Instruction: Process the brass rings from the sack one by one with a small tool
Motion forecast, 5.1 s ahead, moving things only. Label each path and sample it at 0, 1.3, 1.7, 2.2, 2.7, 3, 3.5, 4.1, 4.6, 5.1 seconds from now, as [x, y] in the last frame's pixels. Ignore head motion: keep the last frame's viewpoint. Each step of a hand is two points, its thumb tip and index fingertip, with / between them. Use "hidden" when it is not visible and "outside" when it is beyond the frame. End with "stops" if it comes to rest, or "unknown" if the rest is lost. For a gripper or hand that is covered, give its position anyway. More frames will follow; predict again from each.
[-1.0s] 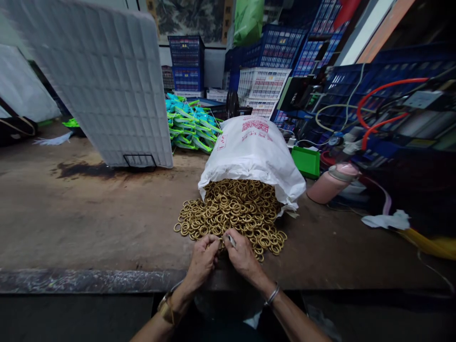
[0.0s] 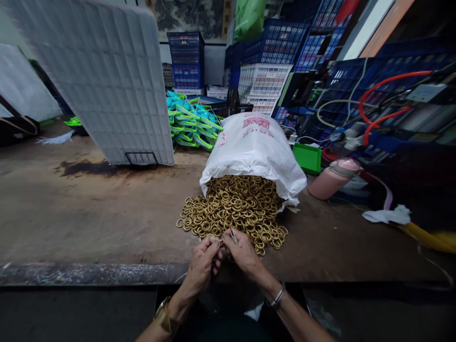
small white-handled blade tool: [234, 237] [243, 239] [234, 262] [234, 261] [242, 251] [240, 258] [238, 255] [230, 261] [227, 263] [226, 253]
handful of brass rings: [214, 248] [214, 266] [200, 267] [204, 273] [218, 267] [213, 268] [220, 267] [217, 264] [211, 268] [206, 288]
left hand: [219, 240]/[218, 250] [217, 255]/[216, 265] [205, 248]/[209, 247] [213, 257]/[212, 256] [227, 267]/[232, 260] [227, 263]/[230, 269] [224, 260]/[224, 271] [223, 258]/[221, 265] [225, 261]/[220, 269] [213, 276]/[212, 285]
right hand: [223, 234]/[226, 244] [248, 245]/[240, 243] [238, 265]/[232, 253] [238, 262]/[235, 259] [228, 257]/[231, 258] [228, 255]/[232, 266] [226, 255]/[228, 264] [230, 262]/[226, 266] [234, 268]/[225, 263] [233, 261]/[225, 256]

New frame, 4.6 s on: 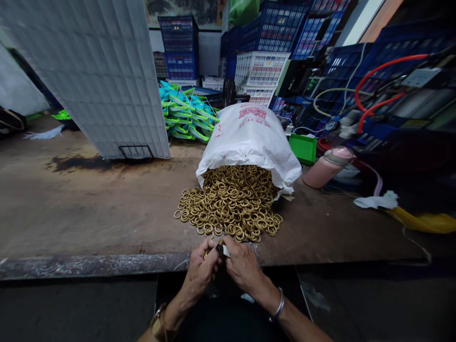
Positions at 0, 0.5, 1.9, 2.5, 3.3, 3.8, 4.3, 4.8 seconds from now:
small white-handled blade tool: [224, 250] [223, 241] [219, 235] [222, 235] [215, 246] [220, 240] [206, 238] [224, 235]
handful of brass rings: [209, 255] [204, 272] [194, 245] [205, 247] [200, 253] [209, 292] hidden hidden
left hand: [222, 247]/[218, 255] [210, 261]/[210, 270] [207, 238]/[207, 242] [208, 239]/[209, 247] [209, 243]/[207, 252] [218, 289]/[214, 294] [231, 267]/[236, 271] unknown
right hand: [231, 254]/[222, 250] [230, 248]/[222, 243] [211, 233]/[212, 240] [212, 232]/[215, 241] [220, 249]/[214, 246] [225, 244]/[217, 238] [217, 244]/[209, 237] [217, 234]/[217, 240]

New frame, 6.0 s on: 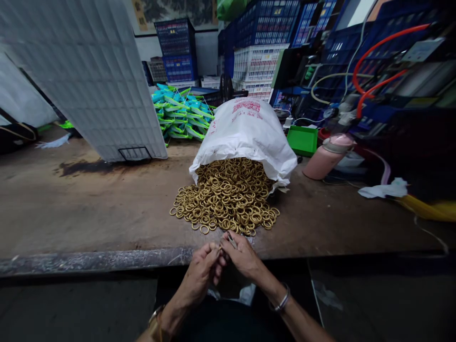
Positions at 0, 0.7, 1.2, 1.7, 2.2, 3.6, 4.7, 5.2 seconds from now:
small white-handled blade tool: [232, 241] [224, 250] [221, 250] [204, 234] [204, 249] [203, 229] [217, 236] [217, 234]
handful of brass rings: [218, 252] [215, 251] [211, 253] [195, 249] [193, 249] [187, 257] [202, 246] [201, 244]
left hand: [219, 248]/[222, 258] [218, 248]/[216, 258] [215, 250]/[214, 263] [196, 247]/[201, 254] [191, 247]/[196, 253] [187, 251]/[189, 252] [203, 241]/[204, 250] [201, 240]/[202, 250]
right hand: [221, 239]/[224, 248] [229, 257]/[220, 254] [226, 255]/[220, 253] [210, 241]/[207, 234] [210, 254]/[201, 251] [209, 235]/[208, 226] [206, 235]/[210, 243] [207, 233]/[209, 241]

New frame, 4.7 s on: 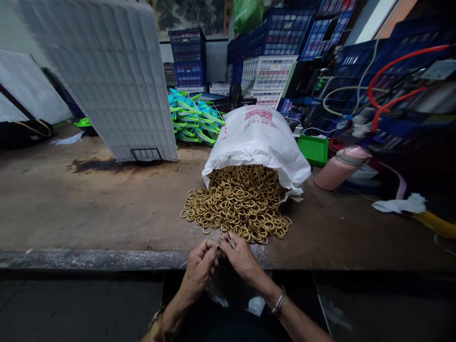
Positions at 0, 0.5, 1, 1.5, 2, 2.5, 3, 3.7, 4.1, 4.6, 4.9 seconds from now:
small white-handled blade tool: [231, 241] [231, 240] [224, 248] [222, 250] [221, 215] [214, 199] [226, 223] [240, 230] [241, 230] [230, 237] [229, 237]
handful of brass rings: [216, 251] [215, 249] [215, 249] [214, 252] [195, 260] [193, 246] [213, 227] [224, 235] [223, 235] stops
left hand: [217, 246]/[217, 255] [216, 244]/[216, 255] [215, 243]/[214, 252] [215, 250]/[212, 259] [200, 241]/[205, 248] [194, 231]/[196, 238] [212, 220]/[213, 222] [228, 231]/[226, 240] [224, 231]/[223, 238] [225, 231]/[223, 237] [226, 231]/[222, 240]
right hand: [220, 240]/[224, 248] [221, 238]/[223, 246] [225, 252]/[219, 254] [227, 256]/[219, 255] [229, 220]/[222, 211] [222, 199]/[219, 198] [222, 225]/[219, 225] [229, 226]/[232, 234] [233, 228]/[231, 234] [237, 240]/[227, 238] [234, 241]/[226, 240]

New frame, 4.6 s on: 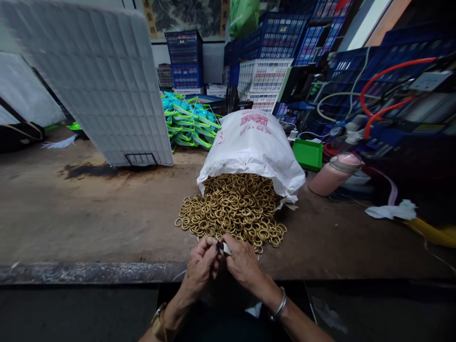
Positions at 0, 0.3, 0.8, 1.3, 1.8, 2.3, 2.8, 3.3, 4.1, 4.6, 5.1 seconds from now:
small white-handled blade tool: [224, 247] [223, 248] [207, 234] [201, 230] [199, 230] [219, 229] [223, 232] [223, 238] [219, 242] [210, 247] [207, 246]
handful of brass rings: [214, 249] [214, 250] [194, 270] [186, 263] [182, 263] [196, 244] [203, 249] [208, 250] [206, 259] [199, 251] [197, 251]
left hand: [218, 244]/[217, 248] [219, 244]/[216, 252] [198, 247]/[202, 255] [187, 245]/[190, 250] [188, 247]/[189, 245] [197, 238]/[199, 234] [207, 247]/[212, 248] [209, 245]/[210, 254] [212, 251]/[210, 261] [203, 243]/[203, 250] [202, 242]/[201, 250]
right hand: [231, 251]/[222, 249] [228, 252]/[221, 250] [216, 238]/[210, 233] [210, 234]/[206, 227] [208, 231]/[204, 230] [209, 238]/[209, 236] [211, 237]/[212, 243] [212, 237]/[216, 248] [224, 247]/[219, 245] [215, 249]/[210, 249] [213, 246]/[210, 247]

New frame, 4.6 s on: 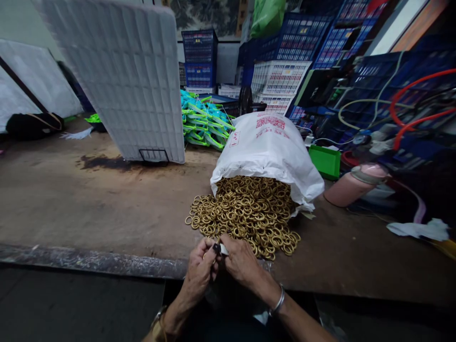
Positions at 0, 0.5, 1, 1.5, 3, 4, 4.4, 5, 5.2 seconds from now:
small white-handled blade tool: [222, 249] [219, 247] [223, 234] [212, 214] [233, 225] [235, 230] [235, 229] [224, 240] [224, 240]
handful of brass rings: [213, 252] [211, 252] [211, 261] [199, 262] [211, 235] [219, 241] stops
left hand: [218, 244]/[217, 251] [217, 243]/[214, 251] [214, 252]/[213, 260] [203, 245]/[207, 243] [217, 230]/[214, 229] [224, 236]/[222, 238] [223, 235]/[221, 242] stops
right hand: [227, 251]/[221, 250] [225, 248]/[221, 248] [232, 238]/[227, 237] [221, 212]/[218, 211] [222, 225]/[220, 232] [225, 228]/[228, 238] [226, 226]/[228, 240] [231, 243]/[225, 241] [231, 242]/[225, 242]

